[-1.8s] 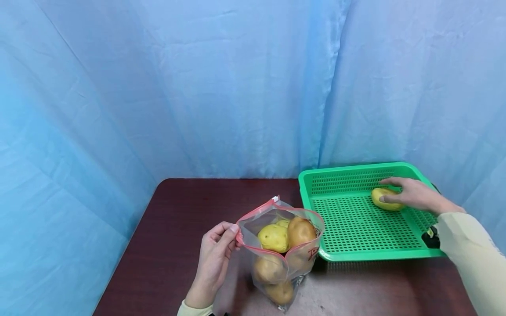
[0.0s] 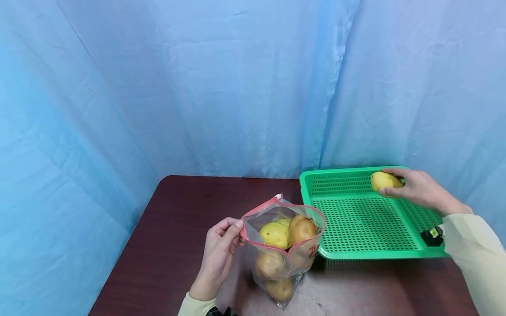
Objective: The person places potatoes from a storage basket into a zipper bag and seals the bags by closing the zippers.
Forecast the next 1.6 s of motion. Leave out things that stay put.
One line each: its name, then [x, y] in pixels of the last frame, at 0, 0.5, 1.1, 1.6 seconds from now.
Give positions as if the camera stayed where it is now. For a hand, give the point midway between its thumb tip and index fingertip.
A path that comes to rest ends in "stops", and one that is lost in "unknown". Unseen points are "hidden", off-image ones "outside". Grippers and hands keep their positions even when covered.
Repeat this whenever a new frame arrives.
yellow potato: [387, 184] [377, 182] [361, 186] [351, 183]
right hand: [382, 180] [376, 178] [362, 181] [354, 180]

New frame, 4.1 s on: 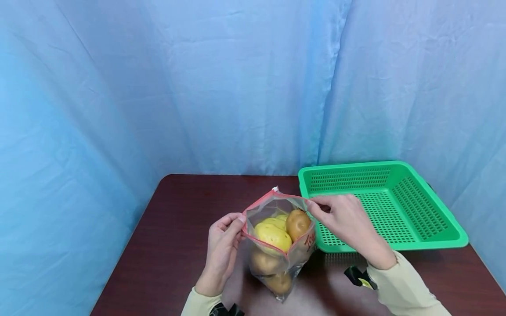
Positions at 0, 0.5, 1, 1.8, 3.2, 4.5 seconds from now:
clear zipper bag with red seal: [279, 245] [280, 237] [279, 237] [277, 238] [271, 226] [269, 223]
large brown potato: [299, 225] [290, 218] [289, 219] [285, 220] [270, 206] [262, 205]
yellow potato: [274, 237] [273, 237] [271, 238] [268, 240] [271, 233] [275, 226]
left hand: [250, 219] [262, 219] [249, 194] [259, 180] [226, 187] [224, 201]
right hand: [314, 210] [302, 199] [297, 199] [295, 198] [324, 215] [317, 190]

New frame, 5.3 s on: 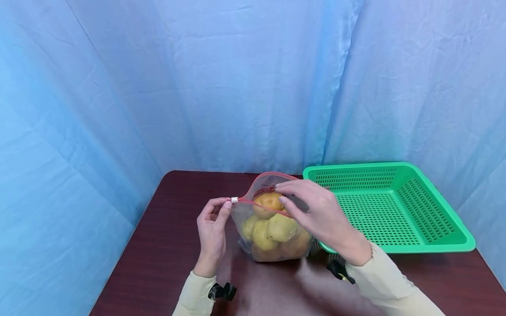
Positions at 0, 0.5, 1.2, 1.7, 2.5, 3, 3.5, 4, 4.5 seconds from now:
right hand: [283, 195] [252, 203] [240, 204] [241, 206] [253, 205] [257, 203] [261, 205] [260, 204] [264, 206]

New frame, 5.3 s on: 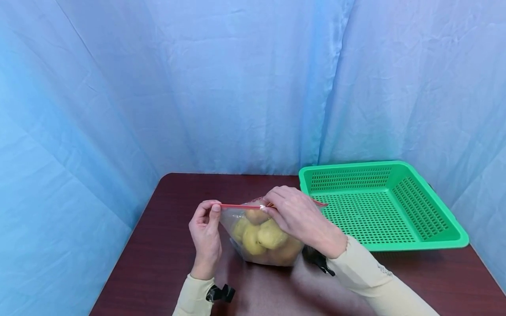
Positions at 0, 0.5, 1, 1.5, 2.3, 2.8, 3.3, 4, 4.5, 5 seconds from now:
right hand: [268, 207] [270, 208] [274, 208] [279, 209] [283, 211] [287, 211] [290, 212] [294, 212] [297, 211] [300, 212]

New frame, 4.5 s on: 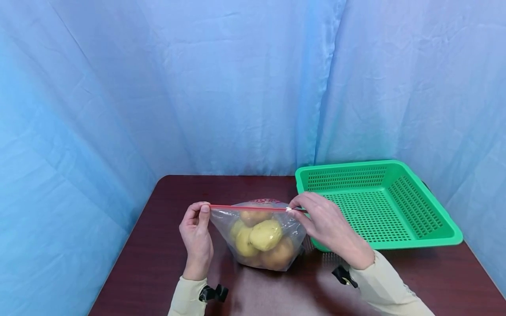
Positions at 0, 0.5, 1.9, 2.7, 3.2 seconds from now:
left hand: [214, 203] [213, 203] [211, 202] [211, 201] [242, 223]
right hand: [294, 212] [296, 212] [315, 213] [296, 217] [281, 225]

